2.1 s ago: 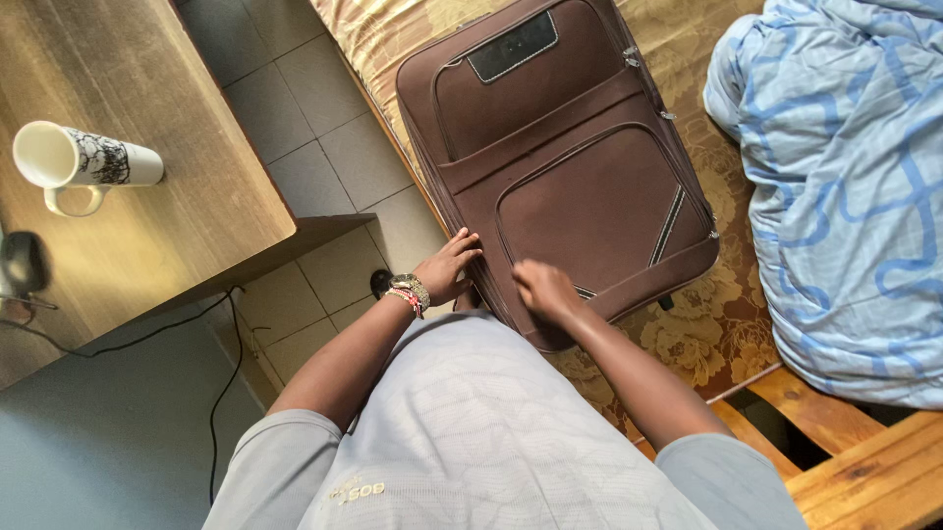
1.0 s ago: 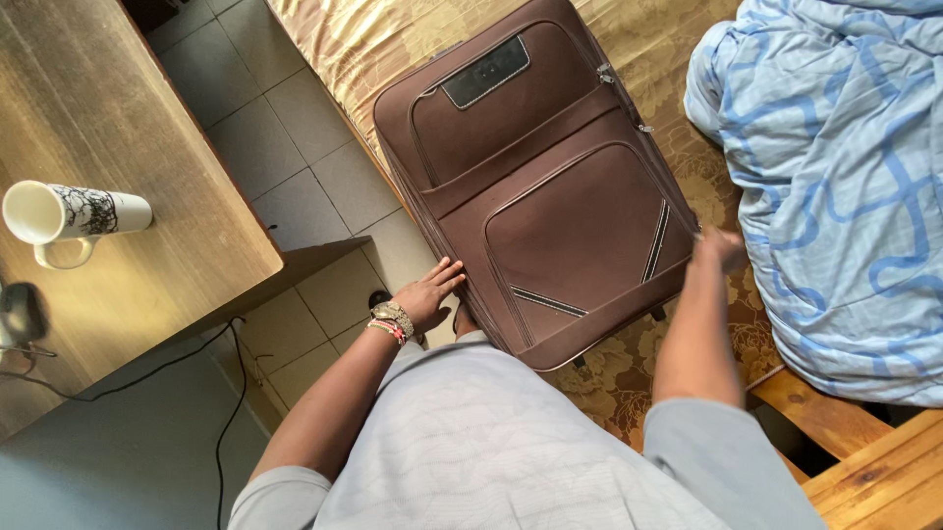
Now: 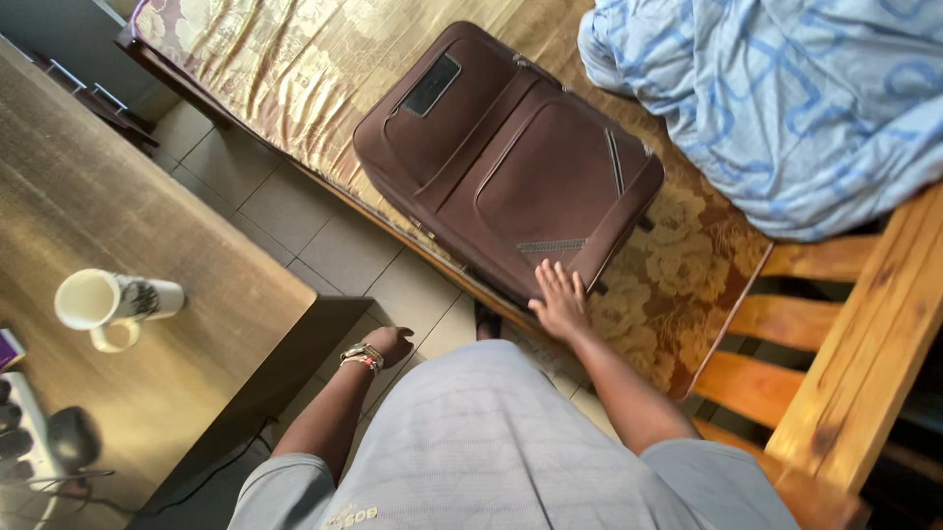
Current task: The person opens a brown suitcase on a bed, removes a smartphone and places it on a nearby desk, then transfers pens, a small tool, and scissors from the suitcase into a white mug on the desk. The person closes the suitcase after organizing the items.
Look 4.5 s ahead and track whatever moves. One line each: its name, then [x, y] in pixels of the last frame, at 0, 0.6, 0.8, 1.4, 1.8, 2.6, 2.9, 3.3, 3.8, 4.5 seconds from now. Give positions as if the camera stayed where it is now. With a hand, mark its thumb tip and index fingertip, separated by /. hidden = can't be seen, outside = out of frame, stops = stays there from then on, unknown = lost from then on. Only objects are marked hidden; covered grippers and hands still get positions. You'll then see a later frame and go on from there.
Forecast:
brown suitcase front pocket flap: [551, 184] [551, 184] [551, 184] [551, 184] [551, 184] [551, 184] [540, 178] [557, 197] [563, 192] [572, 184]
left hand: [411, 344]/[410, 334] [312, 472]/[314, 473] [333, 420]/[328, 432] [431, 340]/[413, 362] [463, 320]/[467, 303] [474, 312]/[485, 268] [473, 311]/[481, 268] [489, 312]/[502, 277] [491, 308]/[500, 275] [498, 313]/[508, 273]
right hand: [531, 298]/[541, 266] [508, 382]/[503, 386] [533, 374]/[521, 384] [552, 329]/[521, 351] [593, 232]/[585, 246] [632, 139]/[646, 144] [602, 117]/[614, 121] [565, 82]/[571, 86] [574, 87]/[580, 95] [483, 182]/[485, 179]

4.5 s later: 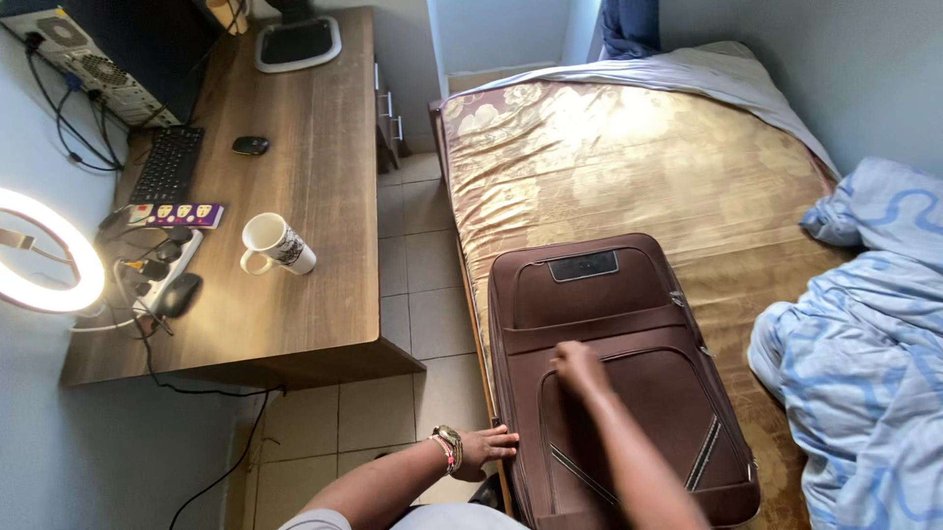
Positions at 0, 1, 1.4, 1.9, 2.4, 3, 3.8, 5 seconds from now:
brown suitcase front pocket flap: [631, 427] [604, 417] [602, 413] [656, 510] outside stops
smartphone in yellow-green case: hidden hidden hidden [651, 391] [651, 391] [686, 409] [357, 426] [192, 389]
left hand: [482, 479]/[519, 452] [461, 469]/[495, 444] [459, 468]/[494, 440] [458, 449]/[487, 429] [469, 431]/[484, 422] [416, 466]/[421, 451] [368, 423]/[389, 420] [213, 411]/[230, 400]
right hand: [556, 360]/[560, 358] [516, 476]/[519, 465] [538, 356]/[533, 352] outside/[595, 529] [626, 482]/[636, 471] [682, 445]/[715, 410] [398, 437]/[374, 433] [230, 363]/[212, 400]

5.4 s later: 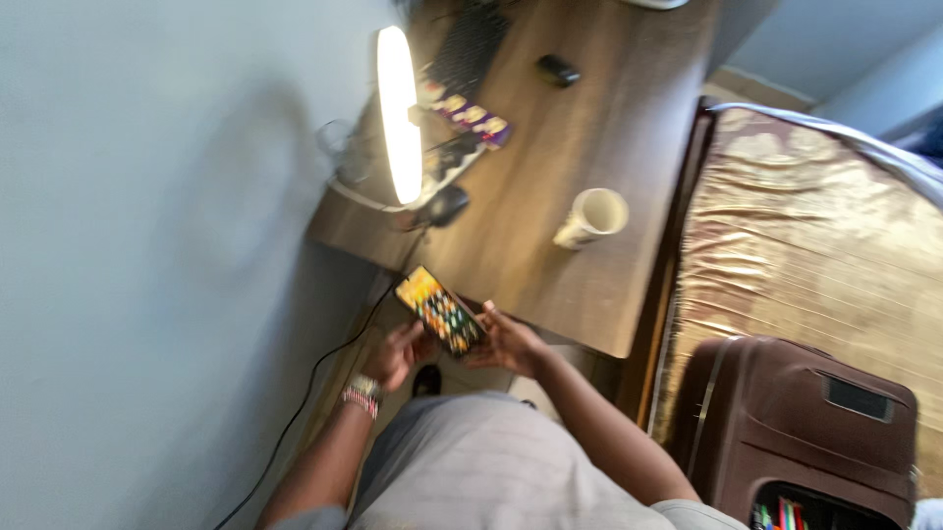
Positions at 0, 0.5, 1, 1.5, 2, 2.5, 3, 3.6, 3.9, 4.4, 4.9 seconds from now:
smartphone in yellow-green case: [439, 311] [348, 248] [351, 233] [356, 227] stops
left hand: [420, 323]/[430, 324] [339, 260]/[344, 256] [343, 245]/[347, 244] [348, 234]/[351, 240] [383, 252]/[380, 259] [580, 390]/[563, 403] [724, 529]/[720, 529] [737, 526]/[729, 525] [725, 521]/[718, 521] [732, 520]/[725, 520] outside
right hand: [491, 304]/[467, 323] [459, 311]/[444, 319] [470, 328]/[455, 330] [489, 364]/[472, 363] [515, 385]/[496, 381] [631, 439]/[617, 434] outside outside outside outside outside

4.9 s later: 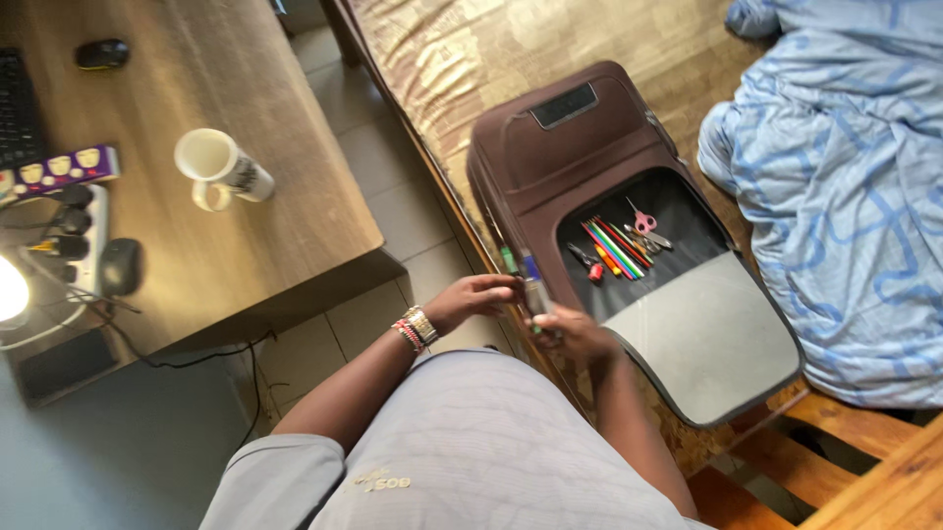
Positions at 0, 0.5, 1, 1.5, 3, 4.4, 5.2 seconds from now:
green and black pen: [514, 274] [330, 281] [201, 283] [204, 247] [133, 234] [142, 223] [149, 198]
white pen with blue cap: [536, 286] [365, 268] [248, 280] [253, 239] [122, 239] hidden hidden
left hand: [503, 292]/[517, 285] [339, 274]/[363, 272] [200, 272]/[226, 264] [197, 226]/[218, 218] [102, 214]/[132, 206] [105, 204]/[140, 197] [79, 187]/[98, 173]
right hand: [538, 319]/[528, 323] [368, 299]/[369, 308] [253, 305]/[251, 314] [264, 258]/[266, 273] [188, 178]/[193, 165] [197, 170]/[210, 164] [158, 202]/[161, 206]

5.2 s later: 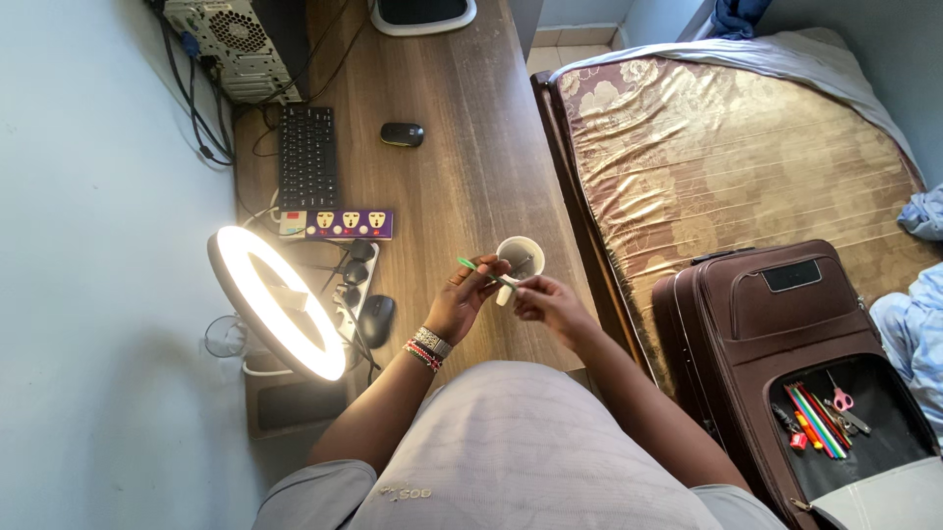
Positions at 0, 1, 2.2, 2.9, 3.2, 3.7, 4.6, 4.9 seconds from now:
green and black pen: [489, 275] [523, 261] [479, 247] [479, 247] [479, 247] [479, 247] hidden hidden
small red sharpener: [797, 439] [797, 439] [938, 447] [922, 430] [872, 409] [786, 415] [540, 374] [426, 356]
small black metal tool: [785, 418] [785, 418] [785, 418] [785, 418] [786, 407] [788, 386] [540, 323] [485, 307]
left hand: [480, 268]/[493, 257] [488, 302]/[505, 298] [788, 398]/[783, 410] [757, 399]/[751, 401] [738, 391]/[735, 390] [676, 378]/[680, 379] [537, 344]/[541, 331] [470, 315]/[494, 321]
right hand: [522, 289]/[516, 291] [538, 260]/[537, 251] [804, 436]/[827, 434] [785, 414]/[787, 408] [785, 408]/[794, 395] [789, 385]/[795, 379] [553, 322]/[550, 312] [504, 292]/[490, 286]

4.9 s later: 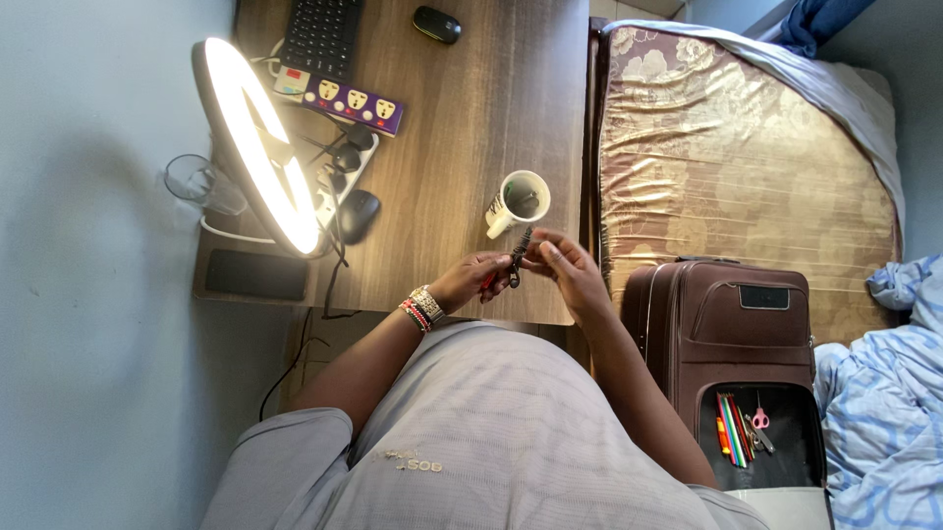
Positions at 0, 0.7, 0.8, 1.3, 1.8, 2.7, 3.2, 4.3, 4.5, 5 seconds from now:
small red sharpener: [489, 280] [498, 221] [500, 214] [505, 181] [550, 147] hidden hidden hidden hidden hidden
small black metal tool: [519, 255] [593, 239] [574, 230] [531, 202] hidden hidden hidden hidden hidden hidden
bunch of colored pencils: [731, 431] [731, 431] [731, 431] [731, 431] [731, 431] [731, 431] [731, 431] [689, 419] [695, 412] [743, 400]
left hand: [505, 258]/[523, 270] [521, 256]/[533, 251] [510, 237]/[520, 229] [490, 216]/[498, 206] [517, 197]/[528, 190] [563, 239]/[545, 236] [649, 357]/[624, 350] [728, 426]/[710, 414] [734, 424]/[717, 413] [734, 400]/[716, 388]
right hand: [545, 247]/[531, 236] [588, 242]/[584, 232] [577, 239]/[575, 232] [532, 207]/[537, 193] [543, 251]/[541, 243] [576, 289]/[571, 280] [661, 356]/[655, 349] [715, 448]/[723, 447] [711, 436]/[716, 438] [774, 424]/[758, 412]

